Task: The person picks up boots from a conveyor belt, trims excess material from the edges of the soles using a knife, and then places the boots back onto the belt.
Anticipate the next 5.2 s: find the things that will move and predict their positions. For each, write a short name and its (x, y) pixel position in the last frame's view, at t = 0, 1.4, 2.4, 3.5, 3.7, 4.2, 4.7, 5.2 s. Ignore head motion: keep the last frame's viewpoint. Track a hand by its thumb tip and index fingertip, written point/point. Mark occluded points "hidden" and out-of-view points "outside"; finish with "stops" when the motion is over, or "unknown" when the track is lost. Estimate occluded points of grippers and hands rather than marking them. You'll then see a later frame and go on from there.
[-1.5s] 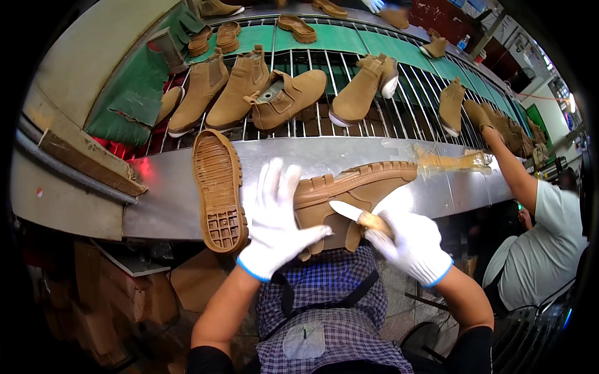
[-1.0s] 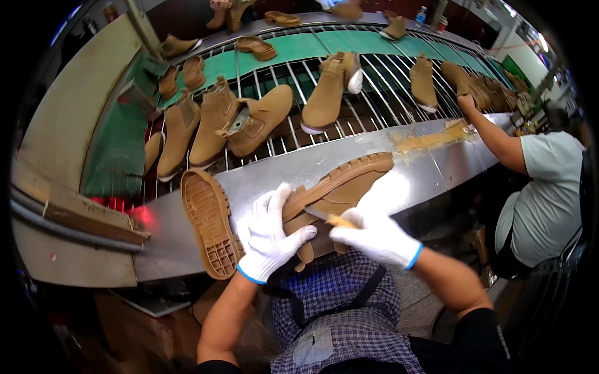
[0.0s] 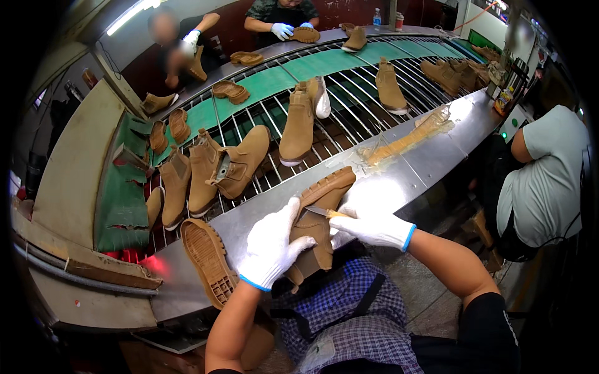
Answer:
tan boot with lugged sole: (316, 220) (299, 232) (302, 170) (389, 251) (388, 261) (372, 286) (369, 97) (359, 99)
wooden-handled knife: (328, 213) (392, 173) (400, 174) stops
left hand: (311, 241)/(294, 203) (280, 272)/(235, 257) (312, 188)/(261, 167) (403, 300)/(419, 279) (403, 308)/(418, 296) (374, 338)/(385, 331) (296, 260)/(277, 240) (301, 257)/(294, 247)
right hand: (333, 222)/(337, 223) (396, 188)/(401, 169) (310, 136)/(316, 114) (432, 259)/(426, 218) (424, 275)/(416, 243) (379, 273)/(365, 277) (386, 79)/(377, 90) (397, 84)/(414, 78)

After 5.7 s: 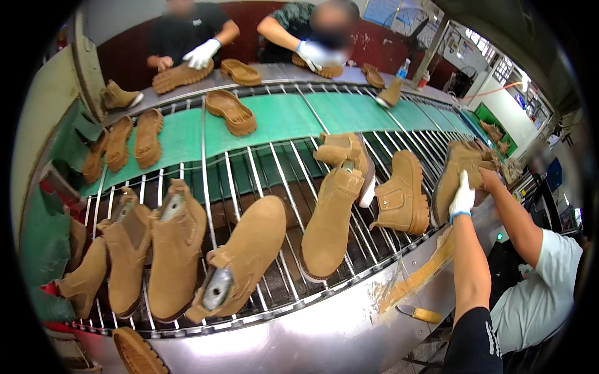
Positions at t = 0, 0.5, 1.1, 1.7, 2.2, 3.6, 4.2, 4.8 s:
brown rubber sole: (140, 353) (140, 353) (163, 367) outside outside outside stops
tan boot upper on white last: (455, 180) outside outside outside outside outside stops
left hand: outside outside/(277, 365) (133, 333)/(103, 311) outside outside outside outside outside
right hand: (463, 171)/(465, 169) outside outside outside outside outside outside outside

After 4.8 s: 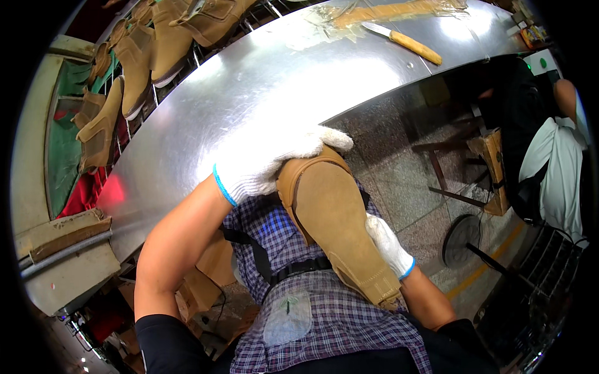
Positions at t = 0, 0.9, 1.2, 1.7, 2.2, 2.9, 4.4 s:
wooden-handled knife: (403, 42) (403, 42) (393, 29) (260, 243) (248, 237) (178, 181) (186, 204)
brown rubber sole: (288, 185) (228, 168) (209, 197) (207, 179) (207, 179) (181, 200) (198, 237)
tan boot upper on white last: (343, 229) (239, 234) (222, 254) (228, 251) (236, 252) (225, 261) (237, 262)
left hand: (316, 139)/(342, 140) (179, 150)/(211, 146) (150, 183)/(183, 169) (158, 167)/(199, 155) (183, 161)/(226, 154) (159, 178)/(202, 160) (222, 146)/(239, 158)
right hand: (363, 216)/(341, 217) (315, 161)/(321, 139) (405, 43)/(401, 27) (278, 252)/(282, 238) (259, 233)/(270, 213) (202, 198)/(232, 149) (227, 205)/(242, 172)

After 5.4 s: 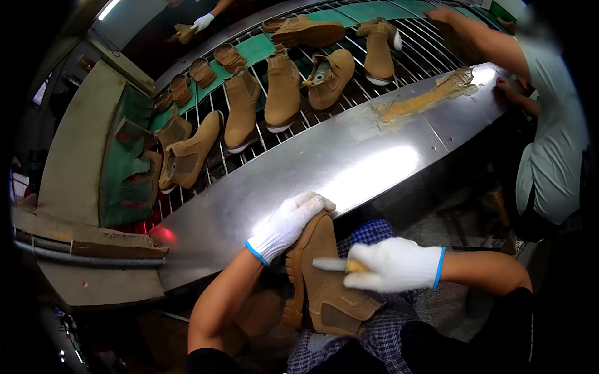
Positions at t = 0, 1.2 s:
wooden-handled knife: (343, 266) (352, 192)
brown rubber sole: (296, 271) (275, 279)
tan boot upper on white last: (329, 283) (299, 275)
left hand: (322, 202)/(331, 210) (290, 243)/(281, 216)
right hand: (350, 278)/(364, 264) (354, 203)/(361, 191)

